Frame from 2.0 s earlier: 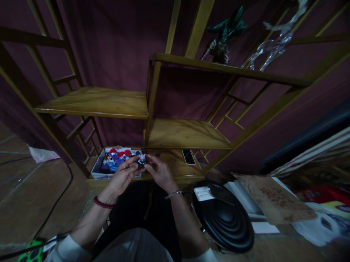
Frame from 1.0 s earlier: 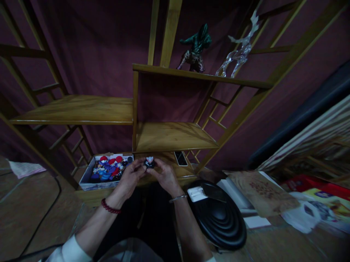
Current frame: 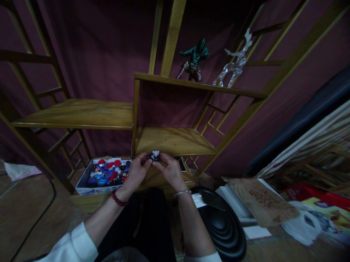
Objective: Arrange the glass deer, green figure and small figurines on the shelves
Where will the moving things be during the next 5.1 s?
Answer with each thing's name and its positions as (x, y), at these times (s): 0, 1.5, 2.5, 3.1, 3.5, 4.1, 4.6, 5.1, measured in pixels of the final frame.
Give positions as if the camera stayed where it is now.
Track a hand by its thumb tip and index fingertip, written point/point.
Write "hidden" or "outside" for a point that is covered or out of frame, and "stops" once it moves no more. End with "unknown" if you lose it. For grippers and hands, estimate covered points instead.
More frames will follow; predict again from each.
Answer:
small white-haired figurine on a round dark base: (155, 156) (154, 137) (152, 129) (149, 127) stops
left hand: (152, 161)/(153, 154) (151, 147)/(155, 140) (154, 136)/(155, 131) (153, 136)/(152, 130) stops
right hand: (153, 163)/(154, 154) (153, 143)/(153, 137) (152, 133)/(151, 131) (150, 130)/(150, 128) stops

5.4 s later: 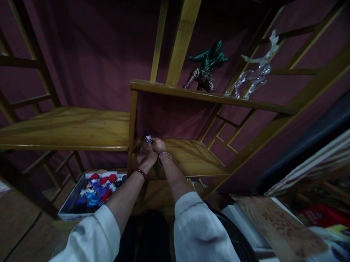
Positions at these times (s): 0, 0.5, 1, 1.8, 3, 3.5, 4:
right hand: (149, 142)/(149, 140) (149, 143)/(149, 139) (149, 143)/(148, 140) (152, 146)/(150, 141) (153, 165)/(149, 161) (150, 177)/(145, 171) (137, 196)/(133, 188)

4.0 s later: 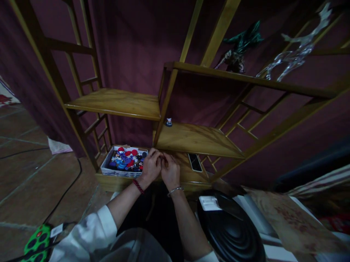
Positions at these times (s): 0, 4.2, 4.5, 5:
left hand: (157, 158)/(164, 158) (135, 161)/(137, 160) (136, 162)/(137, 163) (135, 163)/(137, 164)
right hand: (163, 159)/(160, 154) (139, 161)/(139, 157) stops

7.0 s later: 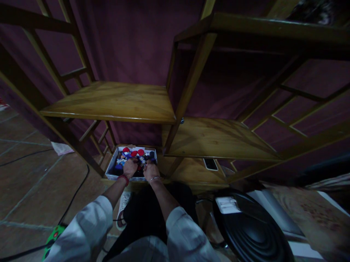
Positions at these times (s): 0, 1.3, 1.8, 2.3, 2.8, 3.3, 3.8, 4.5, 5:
left hand: (136, 163)/(138, 161) (148, 161)/(152, 161) unknown

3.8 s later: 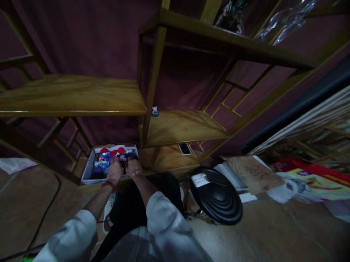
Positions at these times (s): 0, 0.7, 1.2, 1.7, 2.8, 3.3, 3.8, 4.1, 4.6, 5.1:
right hand: (128, 165)/(128, 162) (128, 164)/(129, 162) (129, 164)/(129, 161) (129, 163)/(128, 159) (127, 162)/(127, 160) (127, 162)/(127, 160) (127, 162)/(127, 158) (127, 162)/(126, 159) (129, 161)/(126, 157) (129, 160)/(126, 156)

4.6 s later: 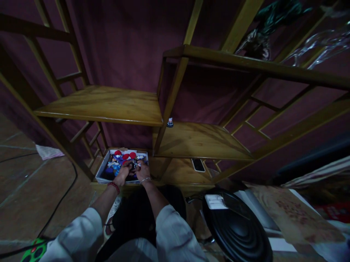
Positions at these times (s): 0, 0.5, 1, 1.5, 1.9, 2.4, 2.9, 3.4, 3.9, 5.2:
left hand: (131, 166)/(133, 161) (131, 165)/(133, 160) (130, 165)/(133, 160) (131, 166)/(134, 159) (133, 165)/(135, 157) (135, 167)/(137, 158) (137, 167)/(138, 159) (135, 167)/(137, 159) (136, 167)/(137, 160) (136, 174)/(137, 161)

